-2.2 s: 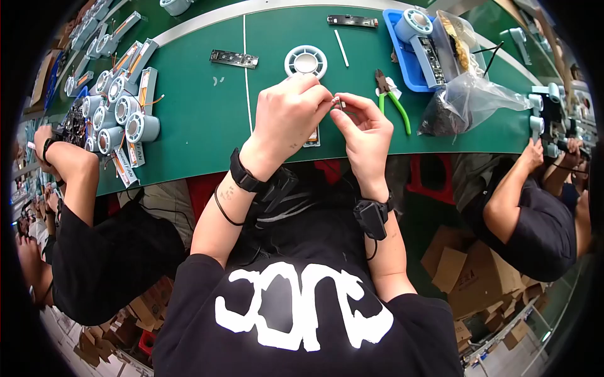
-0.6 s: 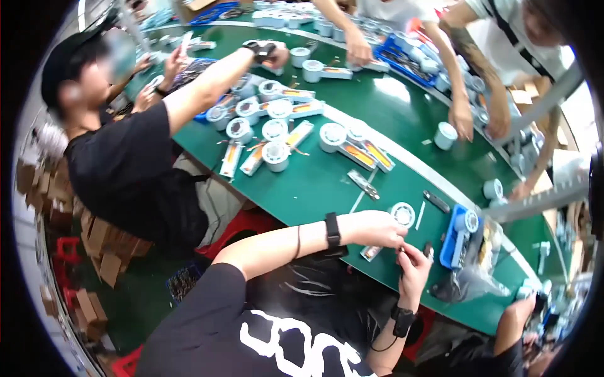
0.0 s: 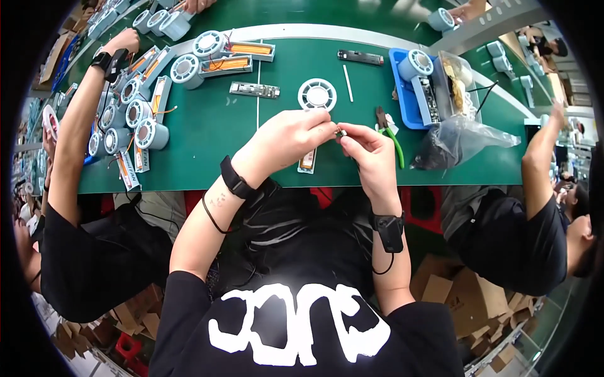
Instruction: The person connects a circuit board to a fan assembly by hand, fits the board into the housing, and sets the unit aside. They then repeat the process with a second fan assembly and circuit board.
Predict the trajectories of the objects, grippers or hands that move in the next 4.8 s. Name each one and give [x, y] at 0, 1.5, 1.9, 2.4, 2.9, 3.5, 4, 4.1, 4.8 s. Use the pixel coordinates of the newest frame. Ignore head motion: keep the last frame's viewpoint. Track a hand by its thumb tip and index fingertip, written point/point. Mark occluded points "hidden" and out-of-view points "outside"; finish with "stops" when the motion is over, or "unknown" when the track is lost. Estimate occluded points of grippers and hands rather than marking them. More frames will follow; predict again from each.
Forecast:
light blue fan assembly: [315, 107] [315, 107] [315, 107] [315, 107] [315, 107] [315, 107] [315, 107] [315, 107] [313, 126]
narrow black circuit board: [341, 135] [335, 133] [338, 134] [335, 133] [335, 133] [333, 135] [334, 134] [331, 134] [340, 153]
left hand: [325, 140]/[332, 131] [323, 139]/[325, 130] [327, 136]/[328, 128] [326, 134]/[326, 128] [325, 134]/[326, 125] [324, 136]/[328, 128] [318, 143]/[324, 128] [310, 142]/[311, 120] [305, 130]/[310, 121]
right hand: [341, 140]/[338, 123] [334, 140]/[333, 124] [335, 140]/[334, 124] [332, 141]/[334, 124] [333, 141]/[333, 124] [333, 141]/[332, 127] [333, 140]/[332, 127] [331, 139]/[328, 127] [336, 129]/[328, 124]

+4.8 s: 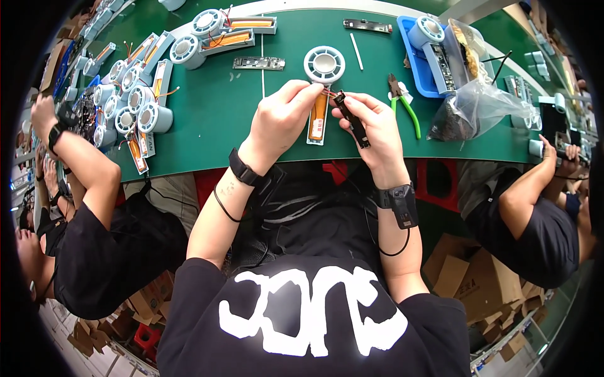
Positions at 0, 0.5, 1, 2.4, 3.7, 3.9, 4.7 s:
light blue fan assembly: [322, 89] [326, 84] [326, 87] outside outside stops
narrow black circuit board: [353, 121] [346, 126] [340, 97] hidden hidden hidden hidden
light blue fan assembly: hidden hidden hidden outside [329, 82] [326, 77] [326, 77]
narrow black circuit board: [259, 63] [259, 63] [259, 63] [259, 63] [274, 70] [272, 82] [285, 111]
left hand: [315, 97]/[319, 87] [312, 102]/[322, 88] [322, 116]/[325, 93] [321, 138]/[333, 132] [259, 75]/[266, 58] [263, 92]/[267, 78] [291, 108]/[298, 100]
right hand: [348, 96]/[339, 92] [340, 102]/[333, 98] [337, 95]/[344, 87] outside [326, 120]/[345, 117] [328, 122]/[344, 107] [315, 100]/[314, 94]

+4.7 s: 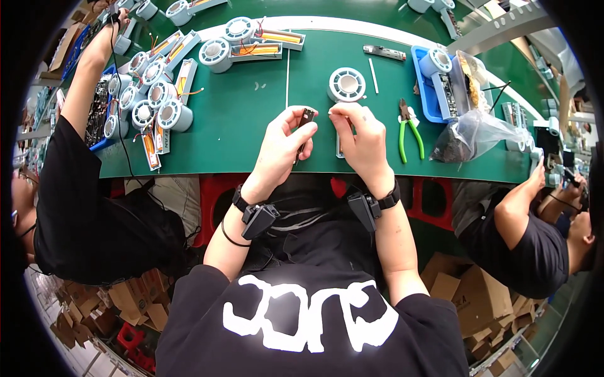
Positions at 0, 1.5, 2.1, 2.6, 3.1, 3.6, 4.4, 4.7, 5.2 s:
narrow black circuit board: [305, 124] [305, 122] [314, 126] [311, 126] [311, 126] [314, 131] [340, 134] [377, 114] [382, 125]
left hand: [310, 122]/[316, 116] [312, 131]/[314, 105] [324, 138]/[324, 102] [323, 137]/[321, 102] [321, 135]/[323, 102] [316, 140]/[328, 108] [325, 130]/[332, 101] [341, 120]/[342, 95] [358, 124]/[363, 114]
right hand: [333, 117]/[333, 111] [332, 112]/[335, 107] [329, 116]/[331, 110] [327, 116]/[328, 111] [327, 116]/[327, 111] [331, 118]/[336, 111] [333, 156]/[346, 120] [365, 122]/[378, 92] [383, 128]/[375, 113]

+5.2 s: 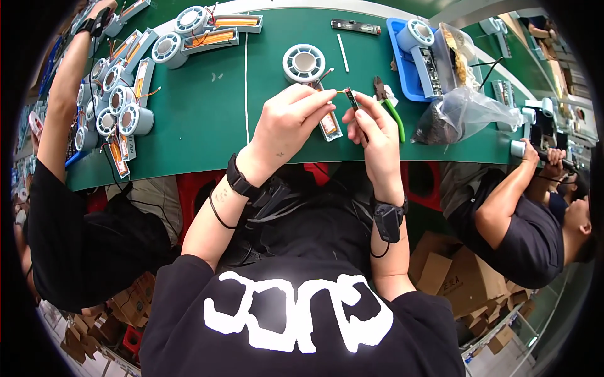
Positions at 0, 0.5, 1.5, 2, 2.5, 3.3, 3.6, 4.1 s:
narrow black circuit board: [356, 108] [354, 120] [352, 122] [351, 112] [347, 110] [345, 100] [329, 64] [345, 88]
left hand: [327, 109]/[331, 98] [328, 102]/[330, 95] [331, 102]/[333, 94] [334, 101]/[336, 95] [331, 105]/[331, 96] [324, 105]/[328, 94] [324, 101]/[326, 89] [315, 100]/[321, 91]
right hand: [356, 112]/[347, 95] [355, 115]/[343, 98] [352, 119]/[343, 95] [345, 122]/[346, 93] [350, 121]/[342, 94] [349, 114]/[336, 87] [342, 71]/[331, 46] [350, 96]/[341, 72]

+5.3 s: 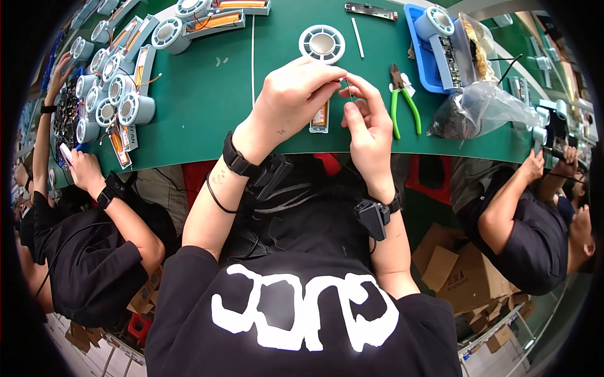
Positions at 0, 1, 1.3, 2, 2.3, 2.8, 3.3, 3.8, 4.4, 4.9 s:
light blue fan assembly: [322, 61] [322, 61] [322, 61] [322, 61] [326, 71] [330, 74] [316, 74] [304, 77] [303, 75] [299, 70]
narrow black circuit board: [350, 92] [352, 95] [346, 86] [348, 100] [348, 102] [346, 87] [339, 80] [341, 79] [331, 84] [331, 83]
left hand: [335, 82]/[340, 71] [331, 83]/[338, 71] [320, 84]/[321, 65] [310, 76]/[307, 65] [312, 72]/[316, 62] [311, 87]/[317, 73] [308, 92]/[320, 71] [305, 87]/[322, 69] [303, 96]/[317, 70] [306, 95]/[320, 73]
right hand: [343, 107]/[345, 76] [356, 102]/[338, 77] [352, 97]/[337, 69] [352, 89]/[336, 73] [351, 91]/[338, 75] [349, 94]/[341, 73] [338, 85]/[339, 69] [344, 86]/[345, 71] [332, 89]/[340, 66] [330, 82]/[337, 64]

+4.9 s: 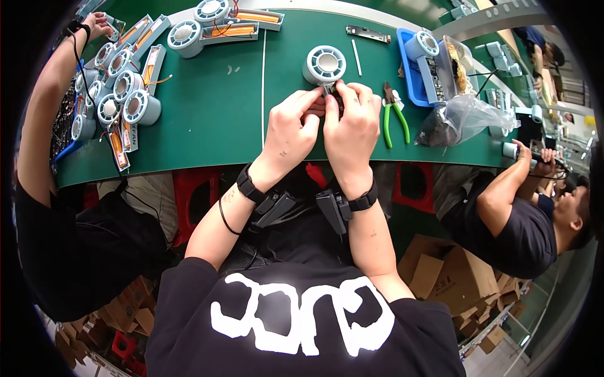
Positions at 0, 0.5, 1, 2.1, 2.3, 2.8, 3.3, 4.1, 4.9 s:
light blue fan assembly: [327, 83] [351, 28] outside outside stops
narrow black circuit board: [333, 99] [364, 64] hidden hidden hidden hidden hidden hidden hidden
pair of light blue fan assemblies: [218, 27] [218, 27] [218, 27] [214, 29] [212, 31] [209, 27] [62, 119] [103, 164] [88, 151]
left hand: [309, 109]/[323, 90] [277, 123]/[291, 117] [260, 118]/[266, 113] [266, 115]/[271, 110] [268, 118]/[272, 114] [271, 116]/[275, 112] [277, 117]/[279, 113] [279, 117]/[282, 114] [260, 39]/[249, 18]
right hand: [332, 97]/[339, 82] [352, 64]/[367, 48] outside [248, 51]/[259, 18] [235, 52]/[247, 17] [232, 49]/[244, 18] [92, 105]/[77, 81] [127, 142]/[102, 148] [380, 0]/outside

